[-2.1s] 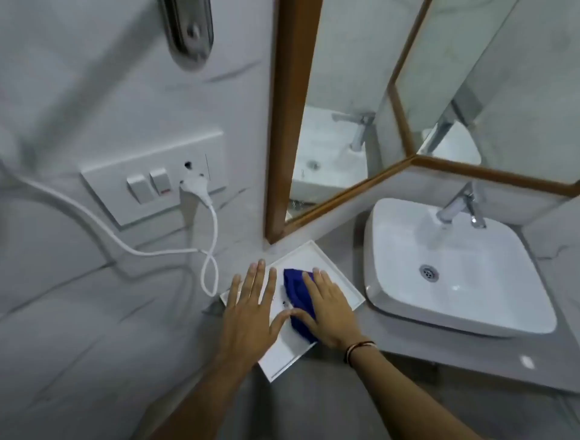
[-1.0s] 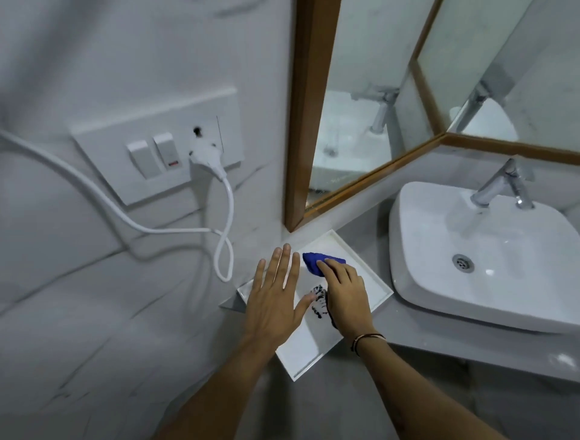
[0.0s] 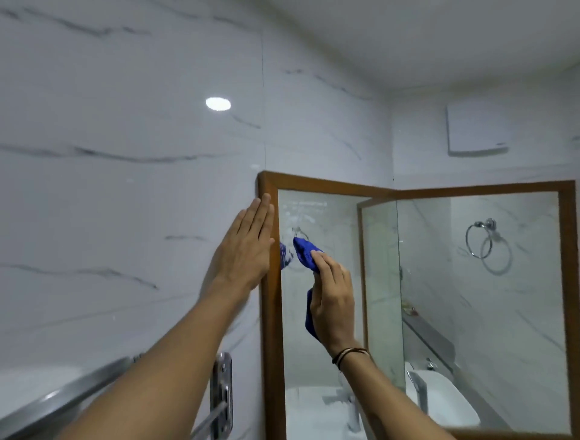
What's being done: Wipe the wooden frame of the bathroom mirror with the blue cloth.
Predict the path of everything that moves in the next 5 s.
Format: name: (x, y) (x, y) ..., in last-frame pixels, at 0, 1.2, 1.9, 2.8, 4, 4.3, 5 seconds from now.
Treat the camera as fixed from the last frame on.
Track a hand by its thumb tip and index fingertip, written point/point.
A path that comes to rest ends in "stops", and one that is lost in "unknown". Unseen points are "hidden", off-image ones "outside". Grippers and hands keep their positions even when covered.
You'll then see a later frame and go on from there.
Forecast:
blue cloth: (309, 259) (346, 202) (305, 202) (285, 237) (287, 222) (304, 193) (312, 198)
left hand: (271, 230)/(263, 195) (269, 201)/(266, 169) (267, 197)/(267, 165) stops
right hand: (321, 276)/(320, 251) (360, 197)/(355, 193) (304, 212)/(309, 195) (280, 242)/(286, 215) (287, 230)/(294, 207) (335, 195)/(332, 196) (338, 186)/(343, 197)

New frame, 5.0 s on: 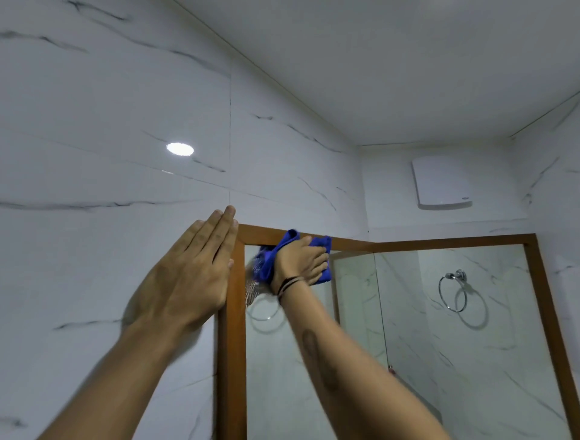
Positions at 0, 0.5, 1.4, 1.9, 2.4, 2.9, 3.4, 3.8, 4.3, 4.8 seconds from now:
blue cloth: (286, 252) (267, 270) (248, 327) (248, 293) (246, 324) (248, 396) (247, 415) outside outside outside
left hand: (226, 253)/(226, 214) (223, 251)/(228, 211) (226, 253)/(231, 211) (232, 253)/(230, 213) (231, 264)/(224, 221) (237, 300)/(217, 255) (242, 333)/(218, 287) (240, 359)/(216, 315) (241, 357)/(216, 313) outside/(212, 415)
right hand: (316, 240)/(322, 252) (281, 252)/(301, 246) (241, 327)/(253, 283) (243, 304)/(258, 264) (244, 353)/(257, 308) (243, 417)/(259, 365) (240, 429)/(256, 376) outside outside outside

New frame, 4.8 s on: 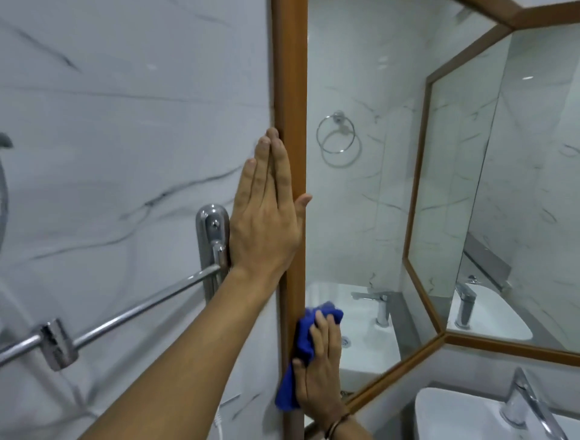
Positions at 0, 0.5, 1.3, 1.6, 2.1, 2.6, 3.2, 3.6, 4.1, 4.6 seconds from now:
blue cloth: (305, 340) (304, 281) (304, 376) (303, 385) (306, 339) (335, 386) (348, 378) (335, 375) (354, 370) (308, 397)
left hand: (306, 188)/(270, 144) (308, 204)/(271, 161) (303, 284)/(277, 247) (300, 282)/(274, 246) (303, 282)/(275, 246) (310, 298)/(276, 267) (316, 303)/(279, 272) stops
right hand: (291, 336)/(307, 302) (303, 290)/(321, 255) (295, 380)/(313, 347) (296, 384)/(314, 350) (302, 349)/(318, 316) (355, 379)/(361, 367) (357, 370)/(362, 367) (345, 367)/(356, 363) (369, 361)/(374, 360) (300, 407)/(318, 372)

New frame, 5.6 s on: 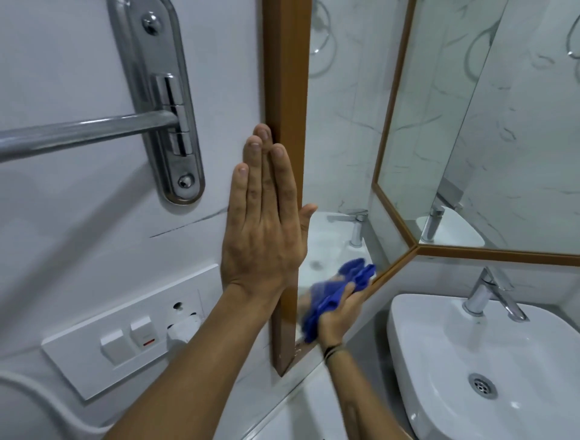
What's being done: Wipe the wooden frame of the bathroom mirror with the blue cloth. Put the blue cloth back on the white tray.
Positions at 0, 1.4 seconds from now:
blue cloth: (333, 295) outside
left hand: (312, 197)/(267, 148) outside/(270, 435)
right hand: (353, 281)/(353, 280) outside/(313, 430)

